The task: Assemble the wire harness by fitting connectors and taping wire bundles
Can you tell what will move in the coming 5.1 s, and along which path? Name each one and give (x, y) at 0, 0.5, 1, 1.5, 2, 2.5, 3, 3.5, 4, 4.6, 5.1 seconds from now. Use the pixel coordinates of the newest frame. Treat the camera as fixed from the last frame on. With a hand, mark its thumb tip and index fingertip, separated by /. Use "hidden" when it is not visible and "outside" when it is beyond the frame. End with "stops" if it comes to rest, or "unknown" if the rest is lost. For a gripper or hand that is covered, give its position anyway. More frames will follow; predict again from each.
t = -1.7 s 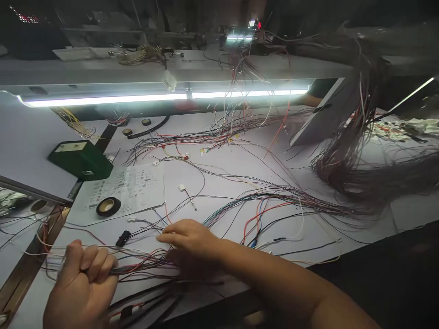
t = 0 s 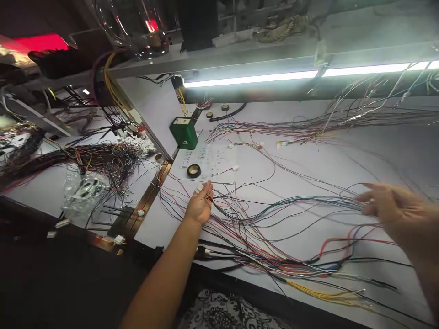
multicolored wire bundle with white connector: (233, 219) (220, 217) (221, 232) (226, 234) (204, 230) (202, 235) (202, 236) (201, 237) (201, 242) (202, 241) (205, 241)
left hand: (208, 184)/(207, 184) (208, 189)/(205, 187) (218, 209)/(215, 209) (217, 228)/(219, 223) (190, 221)/(196, 227) (184, 216)/(194, 221) (189, 221)/(198, 223) (183, 226)/(201, 225) (184, 235)/(201, 232) (192, 236)/(202, 235) (190, 236)/(202, 237)
right hand: (363, 191)/(350, 183) (233, 219)/(219, 209) (239, 226)/(225, 222) (220, 187)/(217, 187) (215, 217)/(215, 221) (212, 235)/(212, 241) (215, 236)/(208, 235) (213, 238)/(216, 247) (209, 240)/(209, 245) (210, 239)/(210, 243) (214, 239)/(214, 245)

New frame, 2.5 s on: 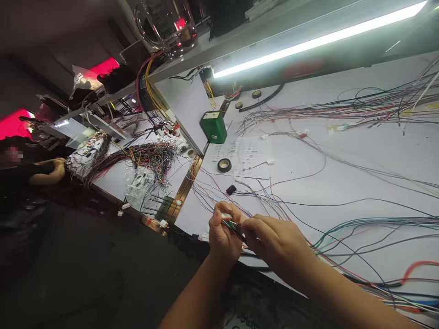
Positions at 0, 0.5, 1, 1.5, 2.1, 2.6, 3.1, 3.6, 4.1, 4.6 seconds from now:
multicolored wire bundle with white connector: (237, 229) (236, 231) (235, 232) (236, 236) (236, 235) (239, 236) (241, 240) (243, 240) (233, 229) (226, 233)
left hand: (218, 209)/(228, 214) (222, 214)/(232, 217) (217, 218)/(235, 219) (218, 227)/(235, 226) (227, 229)/(236, 229) (225, 229)/(236, 231) (231, 233)/(239, 233) (235, 231)/(241, 235) (208, 210)/(219, 216) (209, 218)/(217, 224)
right hand: (248, 232)/(247, 236) (250, 233)/(242, 230) (249, 234)/(252, 244) (244, 235)/(244, 241) (245, 235)/(245, 239) (249, 235)/(249, 241) (249, 237)/(251, 243) (250, 237)/(250, 245) (253, 230)/(250, 235) (241, 232)/(243, 240)

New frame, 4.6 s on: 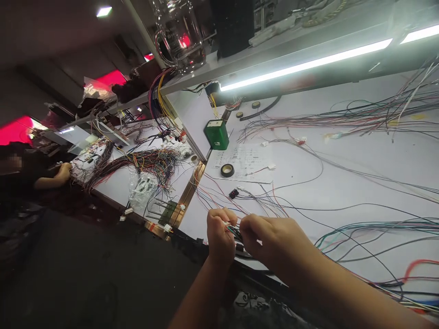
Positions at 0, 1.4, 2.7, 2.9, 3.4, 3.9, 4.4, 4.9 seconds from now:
multicolored wire bundle with white connector: (235, 231) (239, 233) (324, 230) (253, 225) (261, 218) (297, 200) (308, 232) (322, 231)
left hand: (217, 217)/(224, 223) (228, 229)/(234, 230) (242, 216)/(238, 221) (249, 213)/(238, 220) (250, 190)/(241, 190) (258, 217)/(246, 192) (274, 264)/(279, 247) (284, 234)/(279, 234)
right hand: (249, 230)/(251, 238) (245, 231)/(251, 241) (240, 231)/(243, 229) (254, 224)/(257, 229) (271, 246)/(273, 237) (290, 175)/(274, 196) (298, 182)/(296, 206) (313, 201)/(321, 230)

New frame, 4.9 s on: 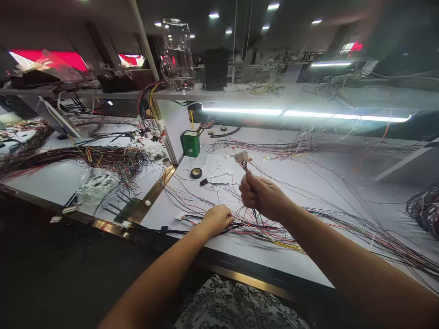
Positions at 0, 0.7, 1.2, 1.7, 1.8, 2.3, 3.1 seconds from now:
multicolored wire bundle with white connector: (250, 187) (218, 185) (237, 188) (237, 191) (237, 189) (232, 187) (226, 197)
left hand: (235, 218)/(231, 220) (213, 166)/(222, 171) (238, 167)/(244, 175) (238, 174)/(242, 180) (239, 175)/(241, 185) (233, 193)/(237, 202) (224, 185)/(228, 189)
right hand: (246, 170)/(250, 189) (215, 182)/(219, 201) (242, 159)/(235, 157) (236, 165)/(229, 164) (236, 163)/(229, 163) (227, 174)/(223, 176) (233, 182)/(228, 182)

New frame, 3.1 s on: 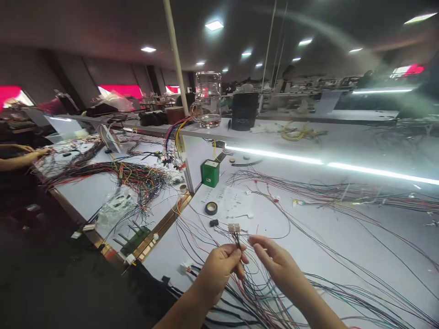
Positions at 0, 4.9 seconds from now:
multicolored wire bundle with white connector: (244, 265) (215, 254)
left hand: (243, 248)/(248, 251) (215, 253)/(220, 256)
right hand: (255, 245)/(248, 238) (214, 209)/(205, 204)

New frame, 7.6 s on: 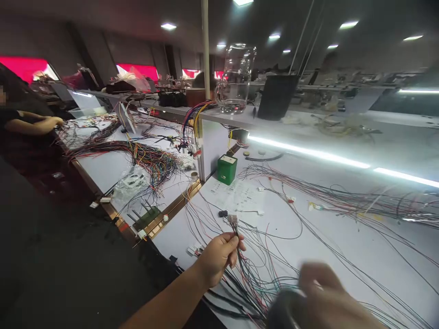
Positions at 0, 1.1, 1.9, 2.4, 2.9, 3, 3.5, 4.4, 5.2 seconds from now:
multicolored wire bundle with white connector: (240, 256) (246, 252) (213, 245) (217, 243) (229, 254) (230, 253) (228, 252) (236, 246) (238, 240)
black tape roll: hidden (233, 232) (211, 260) (220, 258) (227, 253) (226, 262) (238, 249) (246, 243) (249, 246)
left hand: (239, 237)/(243, 241) (242, 237)/(244, 228) (215, 246)/(216, 241) unknown

